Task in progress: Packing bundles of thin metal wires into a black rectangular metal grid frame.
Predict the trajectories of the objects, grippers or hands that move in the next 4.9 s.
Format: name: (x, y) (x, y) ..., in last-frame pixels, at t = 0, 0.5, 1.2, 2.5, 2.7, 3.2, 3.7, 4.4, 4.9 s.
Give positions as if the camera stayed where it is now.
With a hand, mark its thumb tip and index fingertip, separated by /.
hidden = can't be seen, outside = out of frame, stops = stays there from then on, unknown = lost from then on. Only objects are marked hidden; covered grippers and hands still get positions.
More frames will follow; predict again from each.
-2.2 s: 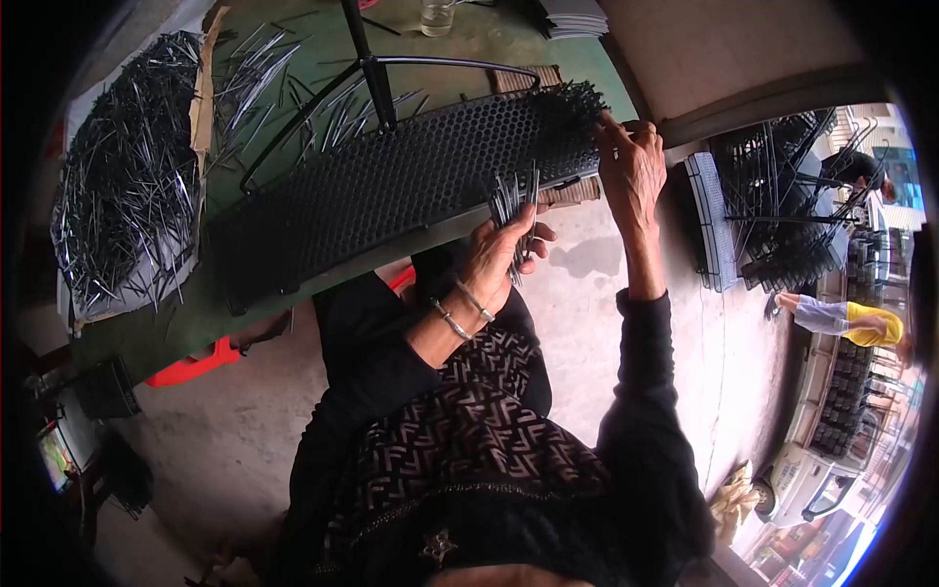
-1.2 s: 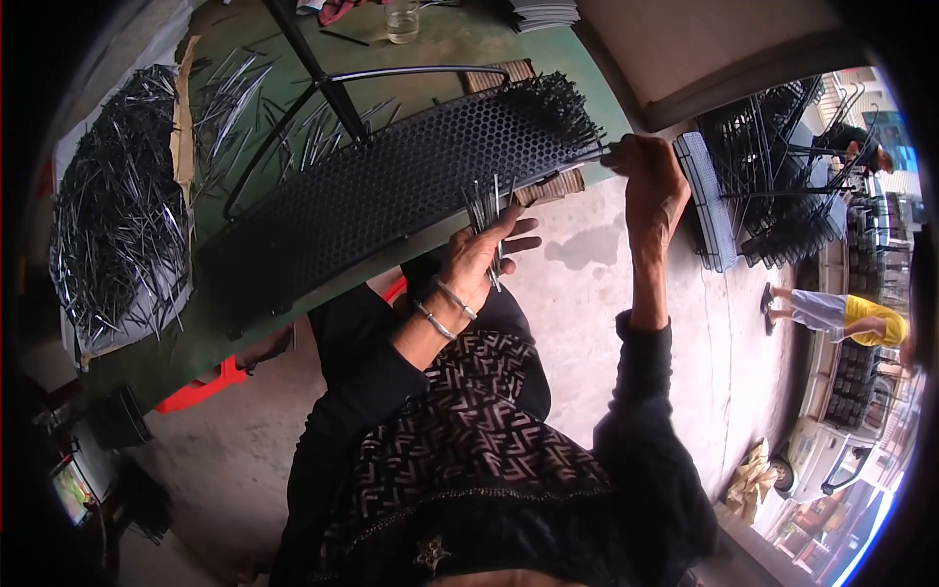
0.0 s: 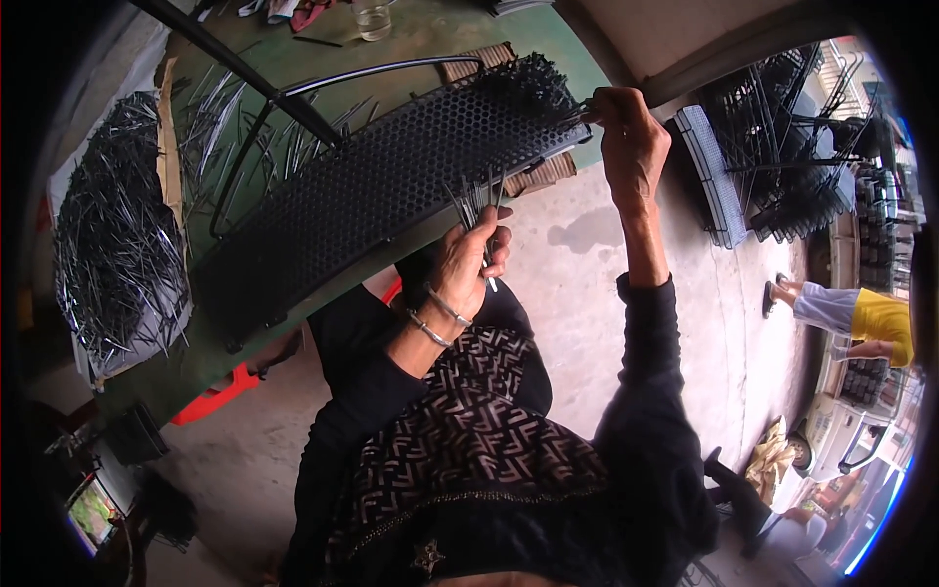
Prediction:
few thin metal wires: hidden hidden hidden hidden hidden hidden hidden (546, 165) (573, 121)
left hand: (496, 208)/(508, 215) (496, 211)/(508, 220) (504, 217)/(516, 227) (509, 215)/(525, 226) (511, 214)/(526, 223) (514, 207)/(530, 220) (516, 204)/(533, 216) (505, 190)/(519, 201) (486, 195)/(504, 198)
right hand: (605, 101)/(599, 96) (618, 99)/(617, 95) (609, 107)/(610, 102) (583, 102)/(583, 98) (582, 108)/(586, 98) (583, 109)/(589, 106) (577, 107)/(582, 97) (587, 143)/(578, 139) (600, 117)/(595, 107)

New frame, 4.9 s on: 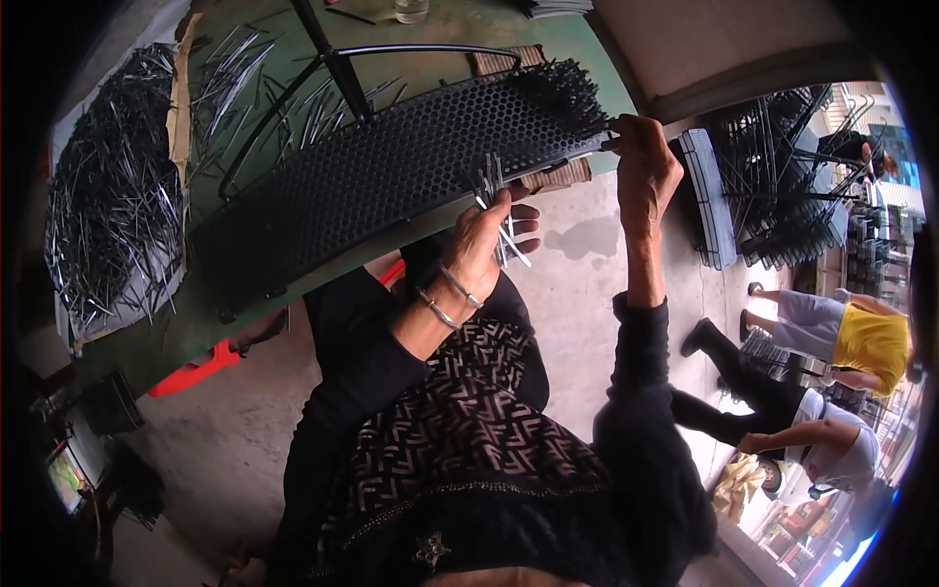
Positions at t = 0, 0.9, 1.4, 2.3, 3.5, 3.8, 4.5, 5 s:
bundle of thin metal wires: (496, 203) (506, 200) (507, 202) (495, 195) (497, 191) (499, 184) (503, 187) (486, 192)
few thin metal wires: hidden hidden (529, 183) (590, 119) (583, 109) hidden hidden hidden
few thin metal wires: hidden hidden hidden hidden hidden hidden (521, 176) (578, 120)
left hand: (507, 188)/(523, 194) (529, 199)/(539, 219) (535, 206)/(550, 212) (507, 187)/(527, 194) (515, 188)/(540, 204) (516, 183)/(544, 199) (526, 186)/(553, 203) (503, 183)/(516, 206)
right hand: (625, 129)/(621, 119) (538, 172)/(544, 183) (546, 178)/(541, 177) (610, 104)/(607, 98) (589, 99)/(594, 96) (592, 101)/(597, 98) (536, 163)/(532, 156) (611, 100)/(603, 95)

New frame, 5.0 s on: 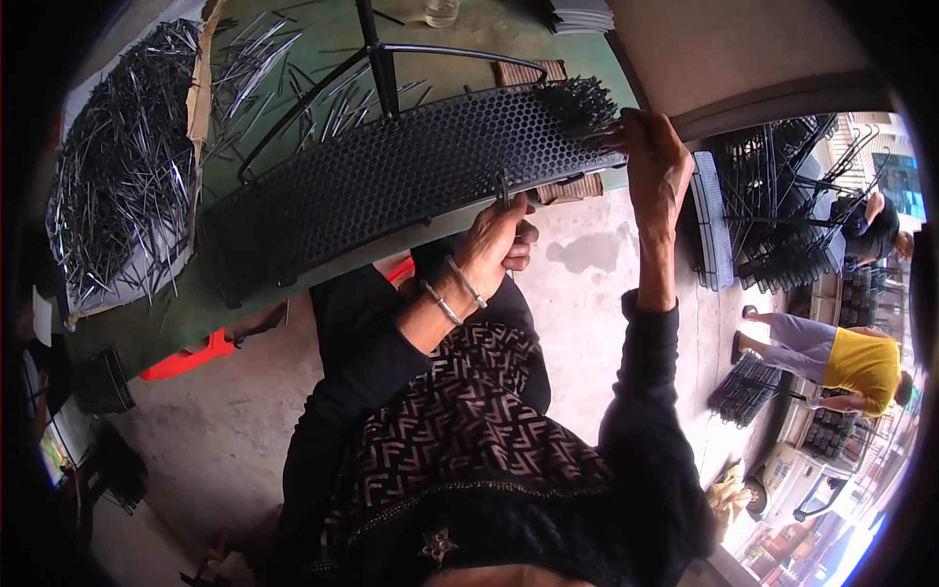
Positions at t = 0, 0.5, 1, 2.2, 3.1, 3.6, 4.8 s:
bundle of thin metal wires: (505, 198) (509, 197) (516, 192) (514, 205) (520, 190) (531, 188) (462, 184)
left hand: (522, 191)/(533, 214) (523, 193)/(544, 210) (532, 192)/(553, 215) (522, 193)/(538, 209) (526, 193)/(553, 211) (538, 194)/(563, 210) (475, 188)/(491, 215)
right hand: (632, 120)/(624, 115) (621, 103)/(616, 99) (587, 107)/(590, 98) (611, 97)/(607, 92) (588, 94)/(590, 85) (587, 96)/(592, 82) (468, 154)/(478, 132)

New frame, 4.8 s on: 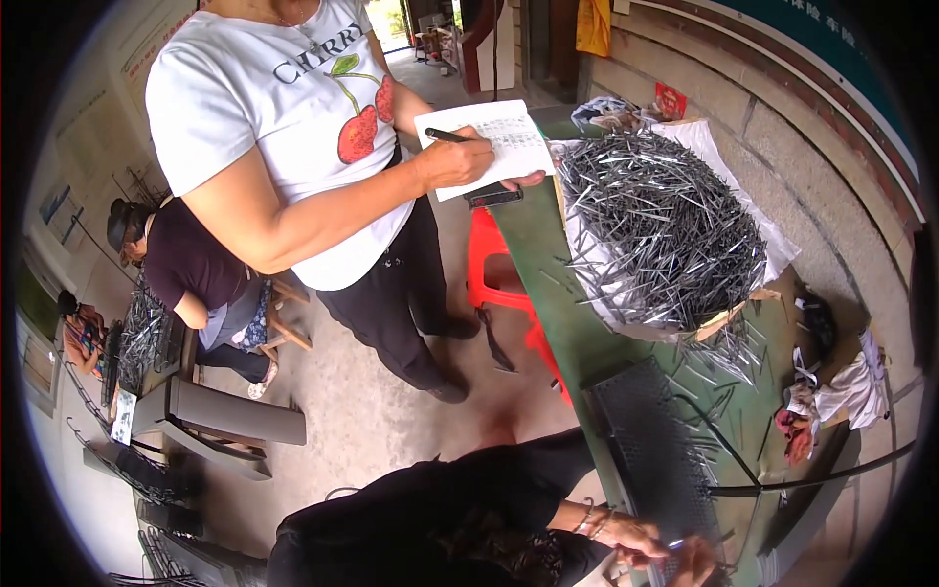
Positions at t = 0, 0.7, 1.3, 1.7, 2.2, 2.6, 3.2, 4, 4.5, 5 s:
bundle of thin metal wires: (669, 546) (657, 496) (656, 503) (655, 502) hidden hidden hidden hidden hidden hidden
left hand: (668, 554)/(648, 567) (660, 487)/(626, 523) (656, 496)/(643, 520) (657, 495)/(643, 518) (649, 525)/(637, 539) (641, 493)/(628, 515) (636, 498)/(617, 519) (634, 496)/(616, 517) (639, 508)/(619, 529) (660, 368)/(663, 389)
right hand: (687, 544)/(695, 542) (676, 495)/(673, 493) (674, 500)/(672, 496) (673, 497)/(671, 493) (680, 520)/(673, 521) (740, 579)/(737, 574) outside (730, 577)/(731, 576) outside/(737, 586) (661, 490)/(663, 479)

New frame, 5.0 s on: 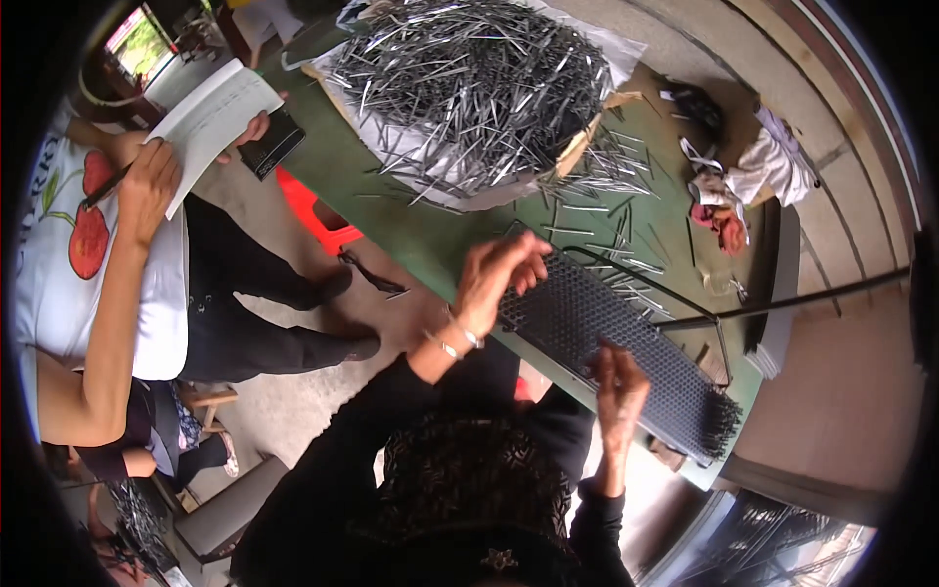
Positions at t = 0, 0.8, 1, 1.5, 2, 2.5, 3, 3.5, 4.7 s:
thick bundle of thin metal wires: hidden hidden hidden hidden hidden (510, 103) (487, 126) (476, 152) (481, 186)
left hand: (526, 235)/(545, 252) (546, 116)/(516, 115) (539, 122)/(502, 100) (541, 118)/(513, 108) (499, 105)/(482, 98) (520, 125)/(508, 122) (500, 147)/(488, 155) (501, 177)/(489, 164) (489, 208)/(475, 183)
right hand: (605, 352)/(601, 339) (561, 336)/(556, 329) (559, 337)/(553, 330) (555, 336)/(549, 328) (540, 333)/(533, 324) (554, 299)/(549, 293) (503, 136)/(509, 155) (474, 141)/(503, 135) (461, 170)/(472, 160)

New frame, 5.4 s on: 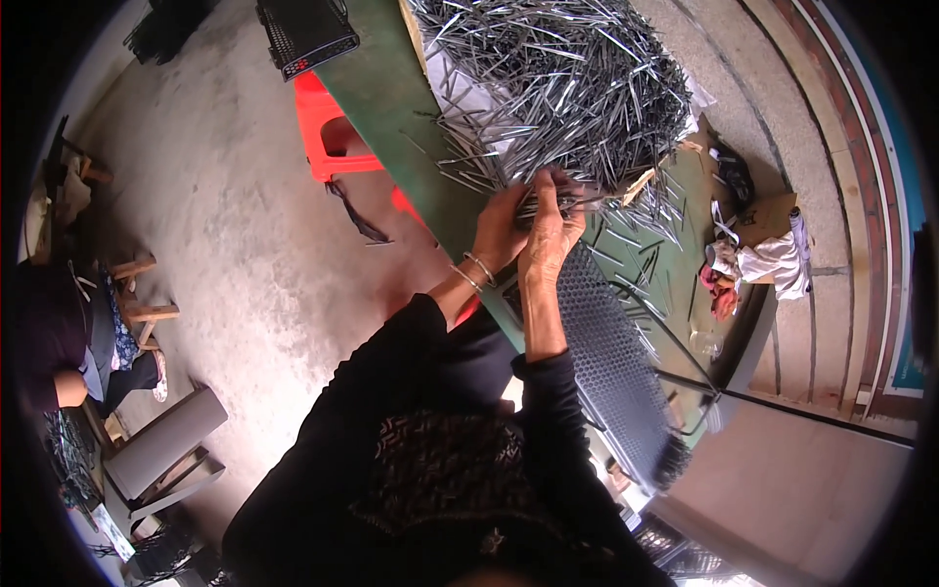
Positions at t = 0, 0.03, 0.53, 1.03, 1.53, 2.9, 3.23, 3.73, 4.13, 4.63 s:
thick bundle of thin metal wires: (549, 200) (548, 199) (544, 203) (527, 187) (517, 166) (523, 201) (512, 204) (514, 203) (512, 177) (495, 169)
left hand: (542, 218)/(530, 186) (541, 215)/(529, 184) (544, 218)/(538, 186) (534, 205)/(524, 189) (544, 179)/(544, 165) (530, 216)/(521, 192) (526, 207)/(518, 179) (536, 181)/(537, 183) (537, 155)/(544, 160) (511, 146)/(511, 150)
right hand: (542, 176)/(551, 171) (543, 176)/(552, 172) (551, 173)/(543, 170) (678, 141)/(640, 141) (578, 138)/(553, 147) (541, 172)/(520, 177) (516, 177)/(517, 175) (601, 133)/(594, 138) (542, 191)/(537, 171) (547, 236)/(550, 240)

